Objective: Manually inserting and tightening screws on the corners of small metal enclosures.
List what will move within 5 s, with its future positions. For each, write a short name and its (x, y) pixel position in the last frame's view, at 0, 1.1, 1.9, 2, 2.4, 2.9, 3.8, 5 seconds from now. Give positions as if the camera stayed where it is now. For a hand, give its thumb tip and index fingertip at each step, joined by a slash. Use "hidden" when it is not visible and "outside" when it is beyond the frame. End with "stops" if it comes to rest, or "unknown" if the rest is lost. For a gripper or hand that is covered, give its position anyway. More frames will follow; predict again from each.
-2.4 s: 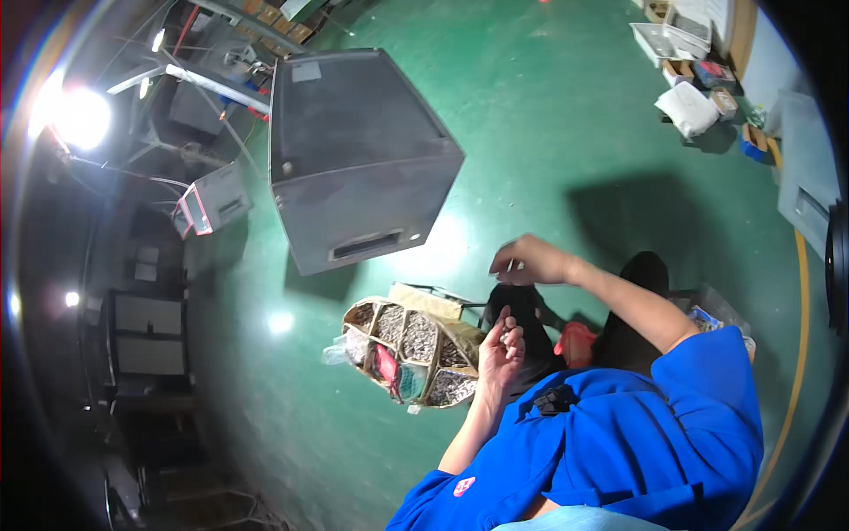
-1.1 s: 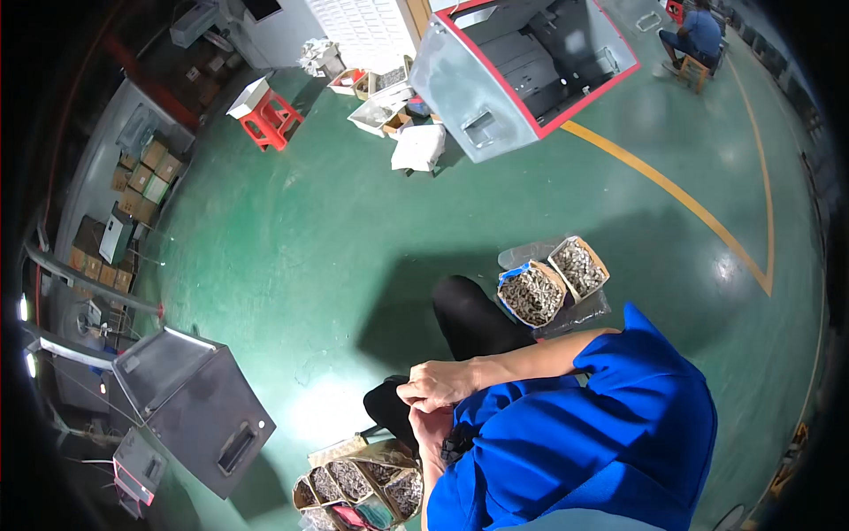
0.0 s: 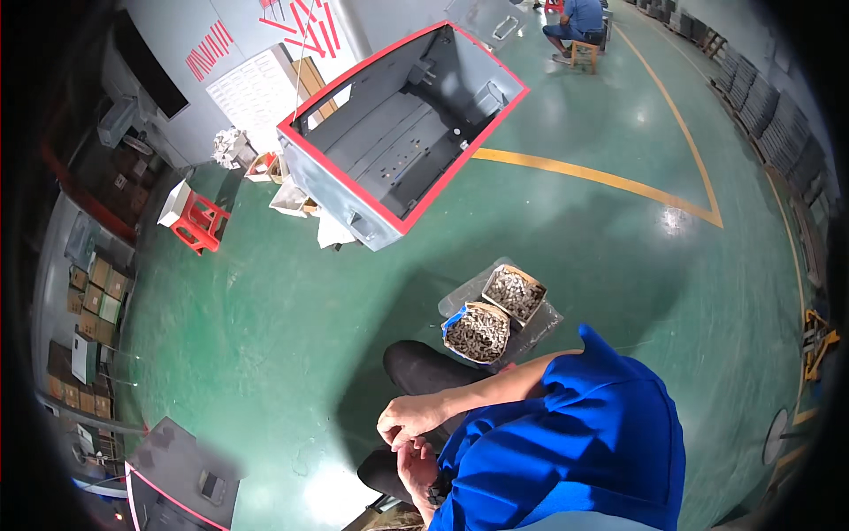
left hand: (398, 444)/(404, 440) (410, 435)/(419, 428) (416, 436)/(432, 439) (419, 435)/(435, 438) (434, 438)/(445, 447) (422, 447)/(437, 458) (433, 450)/(447, 455) (406, 418)/(426, 417)
right hand: (397, 449)/(398, 441) (421, 448)/(423, 439) (439, 447)/(437, 437) (441, 446)/(439, 436) (450, 448)/(440, 440) (439, 457)/(427, 448) (437, 453)/(436, 446) (422, 418)/(417, 412)

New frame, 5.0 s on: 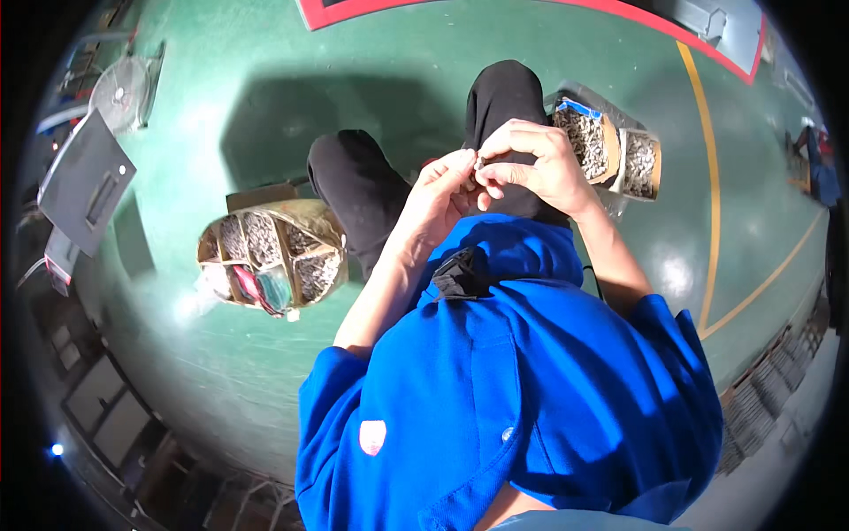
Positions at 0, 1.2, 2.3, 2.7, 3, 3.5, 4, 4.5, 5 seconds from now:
gray metal enclosure with red rim: (650, 16) (650, 16) (650, 16) (650, 16) outside outside outside (191, 8) (160, 30)
small pale screw: hidden hidden (304, 224) (289, 164) (152, 3) hidden hidden hidden hidden
left hand: (466, 151)/(487, 174) (275, 243)/(276, 240) (306, 221)/(310, 223) (288, 158)/(298, 161) (243, 108)/(241, 101) (220, 137)/(220, 131) (211, 174)/(209, 168) (202, 184)/(202, 180) (195, 182)/(194, 178)
right hand: (489, 174)/(488, 160) (493, 160)/(483, 144) (304, 248)/(273, 225) (297, 176)/(280, 164) outside unknown

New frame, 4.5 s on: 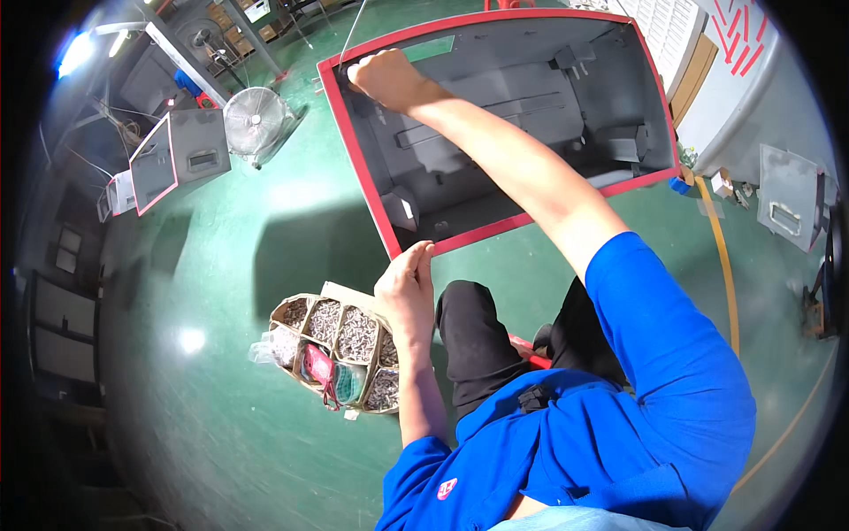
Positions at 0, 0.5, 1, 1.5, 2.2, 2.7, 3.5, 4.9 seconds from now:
gray metal enclosure with red rim: (497, 122) (469, 114) (461, 103) (460, 106) (495, 114) (495, 114) (431, 148) (320, 192)
handful of small pale screws: hidden hidden hidden hidden hidden hidden (638, 332) (377, 258)
left hand: (427, 248)/(424, 246) (418, 242)/(414, 239) (400, 235)/(396, 235) (368, 230)/(373, 222) (500, 248)/(504, 272) (498, 252)/(506, 251) (404, 228)/(411, 228) (344, 255)/(351, 212)
right hand: (363, 84)/(366, 80) (327, 98)/(330, 92) (323, 103)/(336, 82) (622, 124)/(632, 113) (581, 242)/(581, 228) (607, 303)/(606, 298) (633, 333)/(632, 335) (392, 252)/(389, 240)

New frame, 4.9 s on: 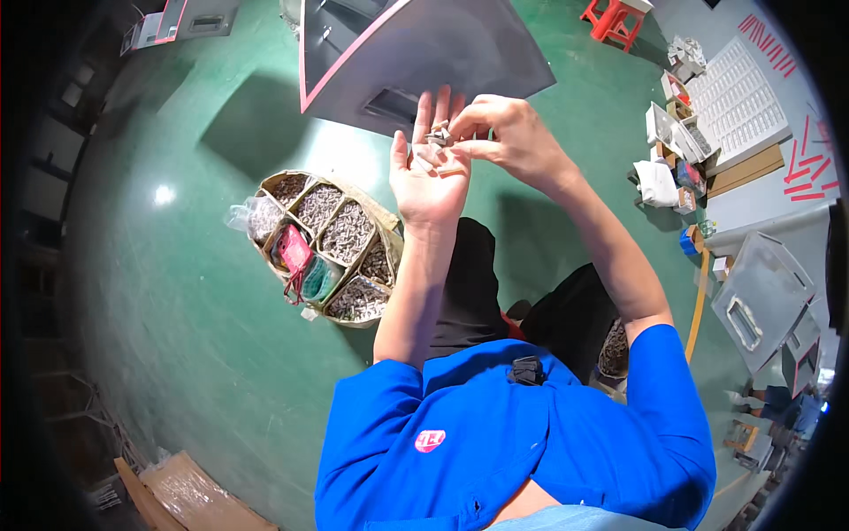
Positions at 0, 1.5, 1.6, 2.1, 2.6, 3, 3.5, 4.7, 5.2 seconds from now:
gray metal enclosure with red rim: (411, 56) outside outside outside outside (394, 20) stops
gray metal enclosure with red rim and white-edged handle: (767, 303) (767, 303) (767, 303) (767, 303) (767, 303) (767, 303) (767, 303) (752, 248) (736, 234)
handful of small pale screws: (435, 150) (389, 88) (383, 90) (360, 93) (396, 172) (442, 243) (531, 253) (628, 290) (611, 283)
left hand: (399, 133)/(427, 94) (369, 77)/(393, 55) (362, 79)/(384, 56) (340, 84)/(359, 57) (382, 157)/(397, 133) (441, 221)/(452, 206) (526, 230)/(545, 228) (621, 250)/(650, 252) (602, 243)/(631, 245)
right hand: (460, 149)/(459, 137) outside outside outside outside (421, 115)/(422, 125) (548, 245)/(553, 239) (763, 170)/(763, 164) (766, 162)/(766, 157)

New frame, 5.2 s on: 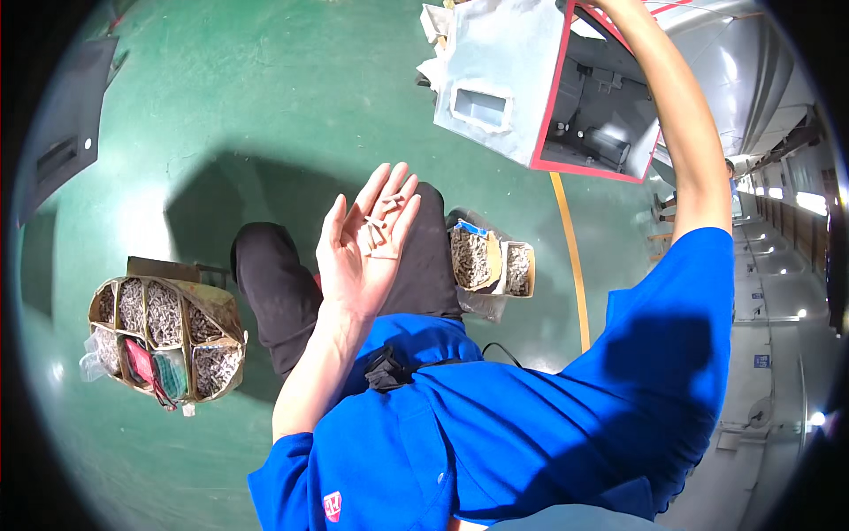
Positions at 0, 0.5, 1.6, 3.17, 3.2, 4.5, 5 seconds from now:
gray metal enclosure with red rim and white-edged handle: (547, 86) (533, 90) (513, 59) (444, 94) stops
handful of small pale screws: (381, 227) (369, 223) (356, 239) (377, 270) (377, 272) hidden hidden
left hand: (340, 193)/(387, 169) (321, 193)/(375, 157) (324, 198)/(361, 165) (378, 233)/(405, 224) (372, 236)/(397, 226) (204, 317)/(199, 317) (197, 314)/(198, 315)
right hand: outside outside outside (484, 8)/outside (505, 29)/(509, 10) (510, 241)/(509, 241) (498, 240)/(495, 236)

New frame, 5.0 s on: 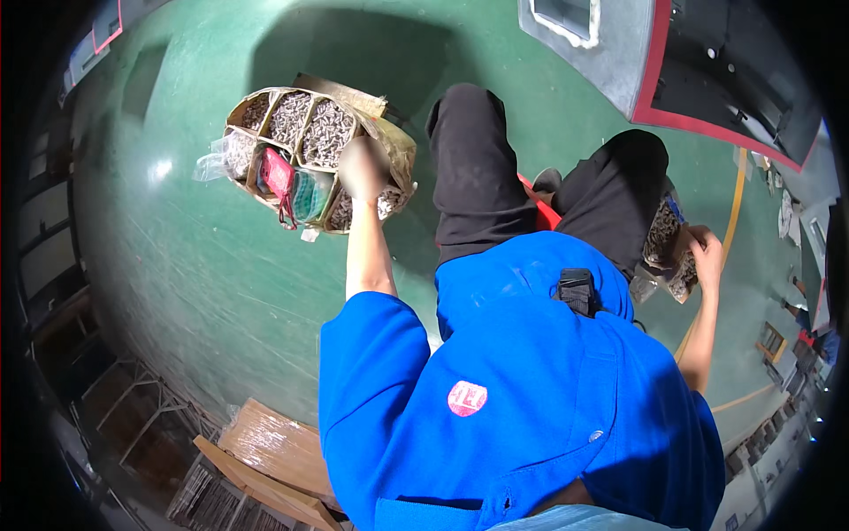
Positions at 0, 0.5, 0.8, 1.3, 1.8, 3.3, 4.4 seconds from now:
gray metal enclosure with red rim and white-edged handle: (683, 66) (683, 66) (683, 66) (683, 66) (683, 66) (683, 66) outside
small pale screw: hidden (364, 147) (378, 145) (511, 171) (445, 171) outside hidden
left hand: (363, 147)/(363, 149) (359, 146)/(359, 149) (372, 145)/(385, 155) (492, 153)/(504, 185) (427, 169)/(440, 181) (433, 7)/outside (438, 3)/outside
right hand: (691, 236)/(690, 230) (683, 226)/(682, 220) (607, 206)/(603, 194) (522, 178)/(516, 164) (463, 193)/(448, 166) outside outside

